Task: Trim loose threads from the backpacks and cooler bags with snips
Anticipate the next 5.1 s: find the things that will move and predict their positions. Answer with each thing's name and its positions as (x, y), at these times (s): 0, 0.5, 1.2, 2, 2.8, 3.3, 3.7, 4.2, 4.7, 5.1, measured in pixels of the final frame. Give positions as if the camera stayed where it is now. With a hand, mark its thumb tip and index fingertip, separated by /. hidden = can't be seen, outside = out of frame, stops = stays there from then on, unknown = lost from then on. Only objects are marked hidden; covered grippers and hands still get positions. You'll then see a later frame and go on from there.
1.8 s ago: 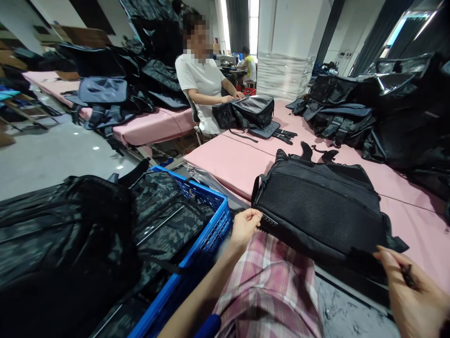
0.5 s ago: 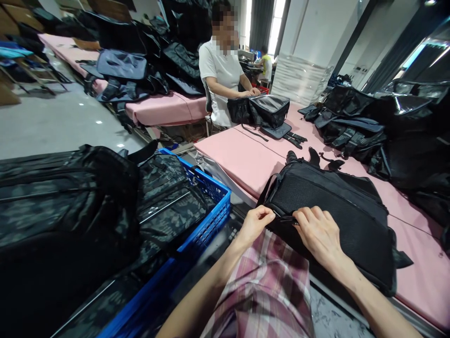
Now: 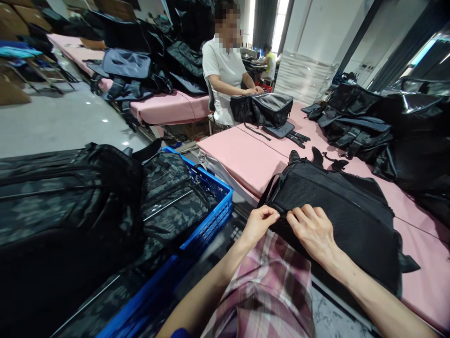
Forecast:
black and camouflage cooler backpack: (335, 218) (338, 217) (338, 214) (326, 212) (353, 218) (383, 225) (368, 217) (372, 218) (364, 217) (368, 219)
small black thread snips: (285, 215) (291, 212) (284, 209) (432, 298) hidden hidden (407, 242) (389, 232) (384, 236) (399, 243)
left hand: (279, 216)/(278, 220) (276, 210)/(273, 214) (278, 210)/(275, 214) (287, 178)/(284, 181) unknown
right hand: (294, 217)/(293, 222) (293, 217)/(296, 208) (291, 208)/(288, 207) (413, 282)/(408, 284) unknown

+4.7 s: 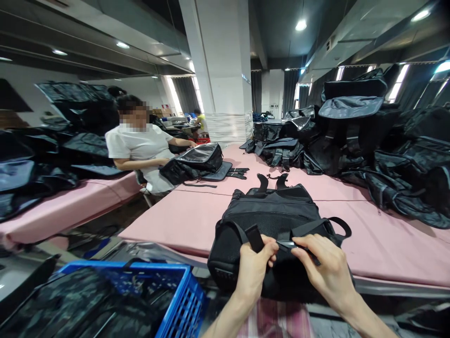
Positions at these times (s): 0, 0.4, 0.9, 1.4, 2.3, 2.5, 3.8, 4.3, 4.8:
small black thread snips: (287, 244) (297, 244) (297, 233) (289, 232) (296, 239) (298, 235) (278, 232) (277, 235) (291, 252)
left hand: (278, 240)/(273, 246) (278, 237)/(273, 249) (278, 237)/(275, 238) (278, 238)/(275, 240) (274, 241)/(274, 249) (266, 249)/(269, 270) (265, 233)/(264, 239) (268, 235)/(267, 244) (277, 257)/(275, 263)
right hand: (296, 248)/(294, 244) (298, 247)/(294, 239) (290, 236)/(290, 229) (303, 237)/(299, 235) (289, 240)/(290, 244) (287, 236)/(290, 244) (288, 237)/(285, 231) (289, 236)/(287, 234) (277, 255)/(279, 264)

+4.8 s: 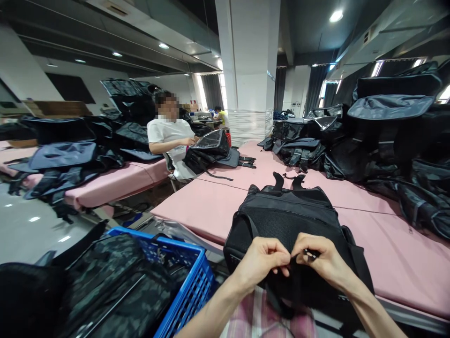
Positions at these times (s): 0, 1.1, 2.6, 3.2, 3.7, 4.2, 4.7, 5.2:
black and camouflage cooler backpack: (294, 238) (296, 240) (293, 234) (294, 250) (301, 243) (299, 191) (306, 208) (311, 210)
small black thread snips: (309, 254) (298, 239) (367, 267) (364, 274) (355, 236) (342, 181) (350, 201) (424, 231)
left hand: (295, 256)/(292, 262) (285, 237)/(286, 243) (254, 210)/(249, 201) (341, 257)/(328, 247) (264, 214)/(257, 225) (251, 204)/(252, 202) (318, 196)/(318, 186) (324, 182)/(316, 188)
right hand: (294, 254)/(295, 263) (310, 242)/(309, 242) (354, 261)/(348, 255) (355, 277)/(350, 270) unknown

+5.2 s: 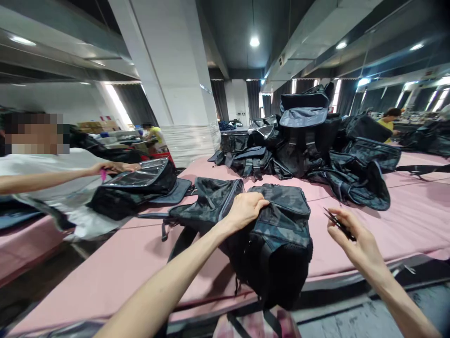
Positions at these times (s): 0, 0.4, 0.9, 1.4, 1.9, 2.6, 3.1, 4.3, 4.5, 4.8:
black and camouflage cooler backpack: (260, 235) (261, 242) (257, 246) (258, 249) (255, 249) (253, 247) (254, 247) (250, 334) (259, 330) outside
small black thread snips: (340, 224) (319, 240) (311, 238) (313, 236) (288, 235) (282, 235) (279, 238) (312, 263) (312, 270) (303, 288)
left hand: (266, 200)/(261, 208) (278, 210)/(263, 217) (277, 211)/(259, 217) (276, 212)/(259, 217) (275, 211)/(260, 219) (275, 211)/(260, 220) (273, 210)/(260, 221) (295, 318)/(288, 296) outside outside
right hand: (327, 227)/(327, 216) (321, 248)/(318, 233) (315, 240)/(314, 239) (315, 240)/(313, 239) (293, 237)/(292, 237) (288, 236)/(287, 235) (290, 236)/(288, 236) (307, 272)/(303, 259) (305, 278)/(299, 253) (303, 302)/(296, 284)

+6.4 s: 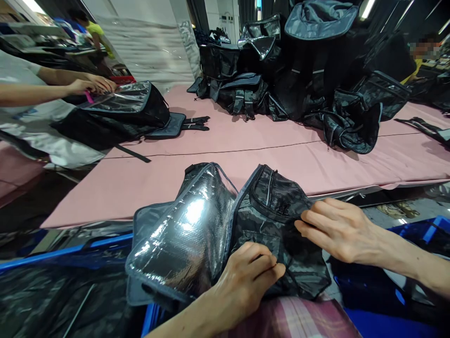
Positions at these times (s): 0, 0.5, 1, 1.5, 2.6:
small black thread snips: (298, 225) (297, 226) (295, 220) (266, 222) (306, 236)
left hand: (275, 273)/(284, 273) (279, 279)/(288, 270) (247, 232)/(248, 226) (239, 232)/(245, 244) (278, 262)/(275, 269)
right hand: (306, 231)/(302, 234) (304, 228)/(302, 231) (302, 221)/(297, 217) (273, 221)/(268, 216) (316, 235)/(308, 234)

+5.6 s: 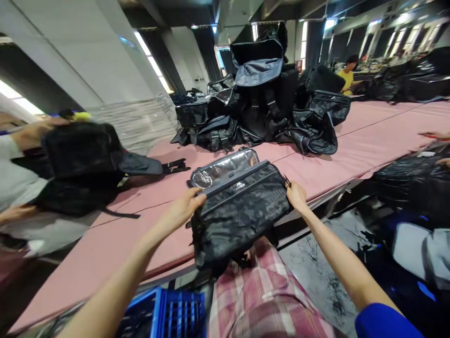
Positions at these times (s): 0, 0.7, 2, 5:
black and camouflage cooler backpack: (239, 208) (236, 210) (208, 212) (245, 243)
small black thread snips: (287, 182) (288, 184) (262, 195) hidden
left hand: (204, 193)/(206, 189) (184, 214)/(185, 204) (157, 194)/(156, 202) (253, 301)/(251, 297)
right hand: (288, 183)/(288, 184) (278, 187)/(285, 193) (251, 197)/(258, 204) (257, 289)/(254, 289)

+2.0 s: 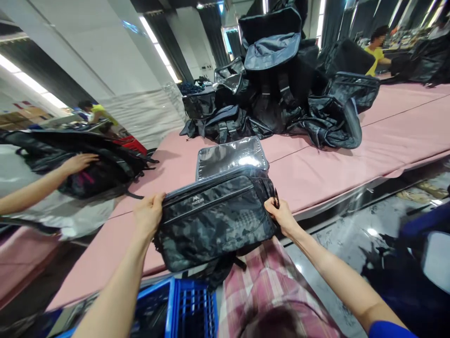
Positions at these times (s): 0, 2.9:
black and camouflage cooler backpack: (217, 216) (255, 245)
left hand: (163, 193)/(163, 203) (263, 307)/(262, 302)
right hand: (264, 202)/(272, 209) (268, 295)/(265, 295)

